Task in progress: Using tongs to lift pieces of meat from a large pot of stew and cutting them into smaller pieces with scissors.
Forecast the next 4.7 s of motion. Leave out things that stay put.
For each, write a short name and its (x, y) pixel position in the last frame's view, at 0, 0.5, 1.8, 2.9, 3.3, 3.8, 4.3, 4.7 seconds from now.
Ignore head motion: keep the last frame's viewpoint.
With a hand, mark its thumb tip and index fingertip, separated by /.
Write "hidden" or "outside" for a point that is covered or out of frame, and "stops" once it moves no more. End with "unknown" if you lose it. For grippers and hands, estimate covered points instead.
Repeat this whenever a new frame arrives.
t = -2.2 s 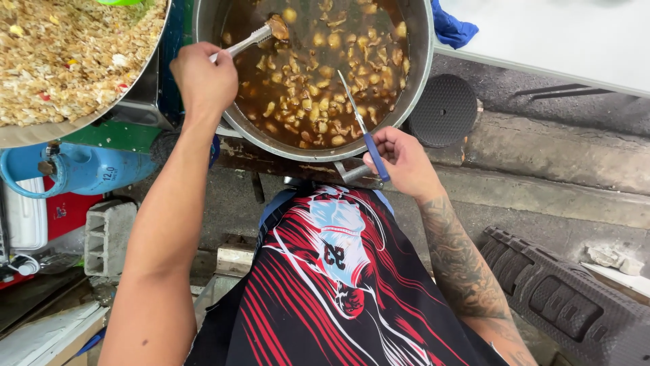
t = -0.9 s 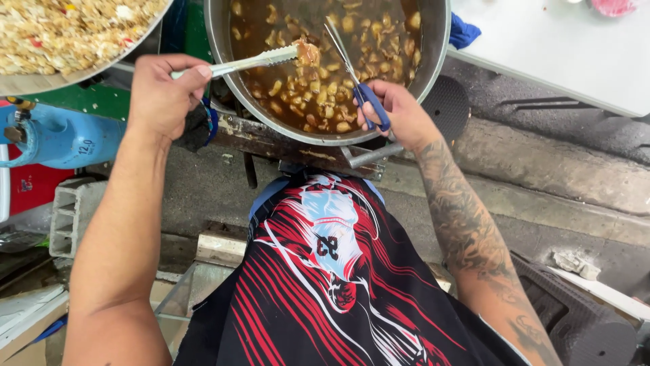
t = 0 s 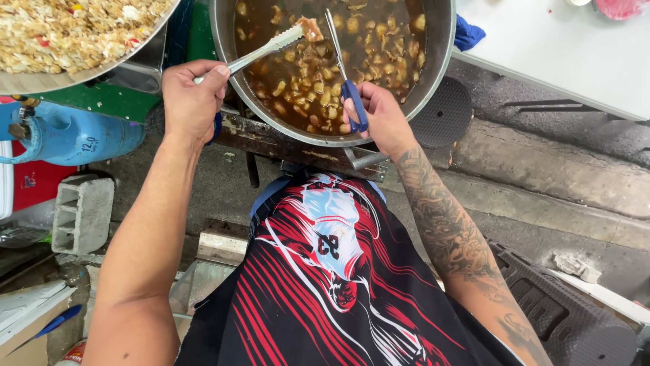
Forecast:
metal tongs: (251, 57) (258, 68) (273, 74) (258, 68) (258, 71) (251, 60) (277, 59) (256, 67)
blue-handled scissors: (345, 79) (332, 88) (363, 104) (351, 100) (347, 103) (384, 97) (379, 110) (374, 103)
left hand: (228, 68)/(233, 71) (237, 78)/(242, 81) (268, 81)/(262, 80) (224, 73)/(231, 70) (229, 67)/(235, 62) (243, 71)/(233, 62) (270, 68)/(261, 66) (246, 75)/(242, 75)
right hand: (344, 102)/(344, 104) (327, 106)/(338, 113) (357, 125)/(365, 128) (366, 112)/(351, 124) (351, 124)/(351, 126) (379, 133)/(393, 121) (376, 144)/(392, 132) (371, 137)/(386, 126)

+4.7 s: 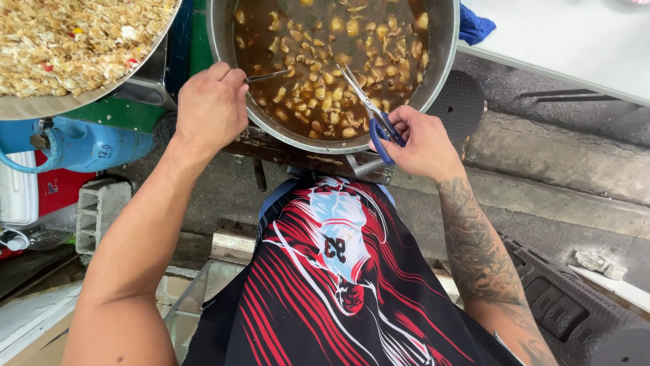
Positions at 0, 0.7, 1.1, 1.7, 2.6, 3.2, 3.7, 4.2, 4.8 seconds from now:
metal tongs: (253, 78) (266, 74) (240, 88) (235, 96) (262, 108) (269, 73) (279, 11) (289, 17) (304, 20)
blue-handled scissors: (373, 111) (367, 110) (355, 106) (320, 102) (329, 110) (355, 106) (392, 115) (397, 118) (398, 113)
small pale meat piece: hidden hidden (282, 81) (290, 98) (305, 108) (323, 94) hidden hidden hidden
left hand: (244, 88)/(240, 87) (257, 82)/(251, 85) (229, 97)/(228, 87) (215, 102)/(216, 93) (252, 113)/(247, 112) (261, 87)/(247, 86) (272, 12)/(264, 17) (281, 26)/(270, 19) (297, 31)/(289, 33)
right hand: (371, 145)/(386, 133) (370, 142)/(386, 128) (359, 136)/(378, 117) (337, 124)/(345, 99) (347, 135)/(355, 105) (363, 129)/(383, 108) (399, 145)/(421, 122) (404, 148)/(427, 131) (406, 143)/(426, 122)

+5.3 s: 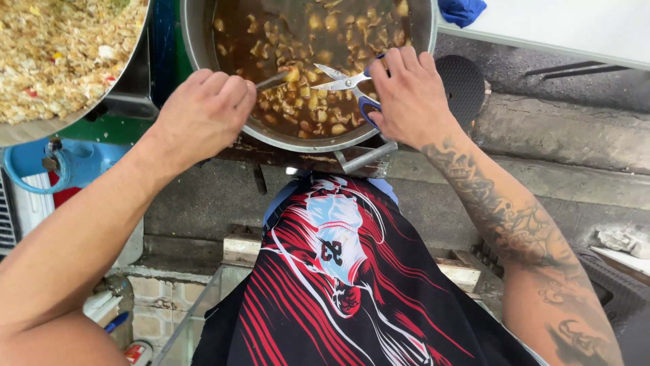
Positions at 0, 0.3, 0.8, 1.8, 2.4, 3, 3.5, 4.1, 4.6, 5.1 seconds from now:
metal tongs: (262, 85) (283, 101) (276, 100) (262, 98) (259, 91) (242, 74) (246, 75) (243, 81) stops
blue-handled scissors: (351, 83) (326, 95) (329, 97) (344, 95) (342, 96) (354, 91) (347, 83) (345, 91) (345, 92) (337, 94)
small yellowish meat chunk: (292, 74) (298, 92) (301, 98) hidden hidden hidden hidden hidden hidden hidden
large golden fatty meat piece: hidden hidden hidden hidden (300, 67) (310, 45) (311, 41) (308, 55) stops
left hand: (237, 95)/(241, 92) (266, 119)/(254, 127) (273, 114)/(272, 121) (238, 114)/(240, 101) (237, 109)/(236, 96) (214, 92)/(218, 80) (218, 92)/(222, 81) (215, 88)/(218, 80) (213, 83)/(214, 79) (216, 83)/(218, 80)
right hand: (370, 114)/(384, 74) (352, 101)/(351, 85) (359, 103)/(354, 89) (345, 135)/(364, 107) (347, 125)/(360, 116) (370, 112)/(348, 105) (364, 104)/(349, 106) (355, 110)/(350, 113) (346, 127)/(354, 107) (340, 116)/(346, 115)

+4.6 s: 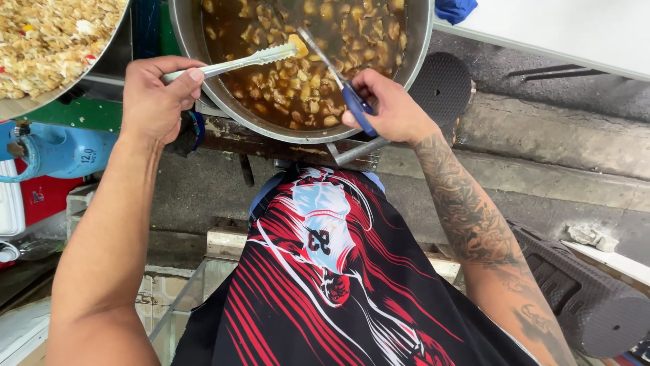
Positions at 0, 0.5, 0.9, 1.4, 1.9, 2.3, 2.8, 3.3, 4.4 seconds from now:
metal tongs: (232, 65) (234, 65) (229, 64) (224, 58) (220, 61) (226, 64) (227, 64) (247, 67) (289, 97)
blue-handled scissors: (341, 83) (334, 86) (331, 86) (334, 88) (345, 88) (343, 93) (346, 95) (344, 97) (377, 107)
left hand: (204, 69)/(206, 65) (208, 69)/(210, 66) (202, 64)/(205, 62) (202, 57)/(201, 53) (211, 71)/(197, 62) (218, 77)/(206, 70) (217, 74)/(207, 72) (225, 76)/(231, 71) (281, 109)/(272, 106)
right hand: (342, 119)/(350, 100) (337, 108)/(342, 107) (336, 107)/(344, 106) (339, 104)/(345, 109) (346, 112)/(354, 109) (346, 127)/(358, 115) (350, 128)/(365, 115) (354, 130)/(366, 117) (382, 143)/(403, 124)

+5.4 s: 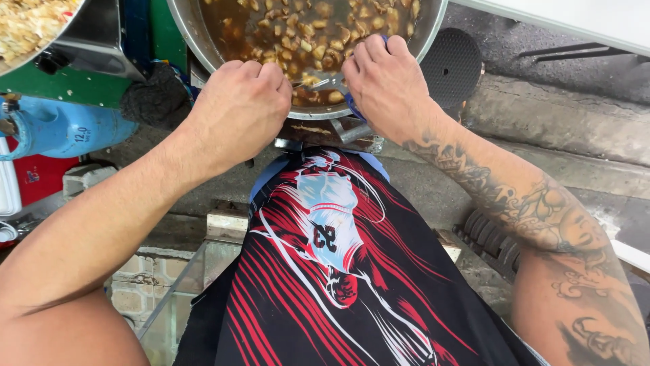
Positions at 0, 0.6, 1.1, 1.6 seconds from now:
metal tongs: (296, 84) (285, 82) (292, 76) (298, 71)
blue-handled scissors: (335, 82) (346, 78) (408, 76) (394, 83)
left hand: (268, 94)/(266, 103) (252, 96)/(257, 100) (306, 104)/(296, 102) (279, 80)/(269, 80)
right hand: (354, 85)/(366, 73) (373, 74)/(381, 80) (415, 111)/(442, 80) (403, 120)/(429, 91)

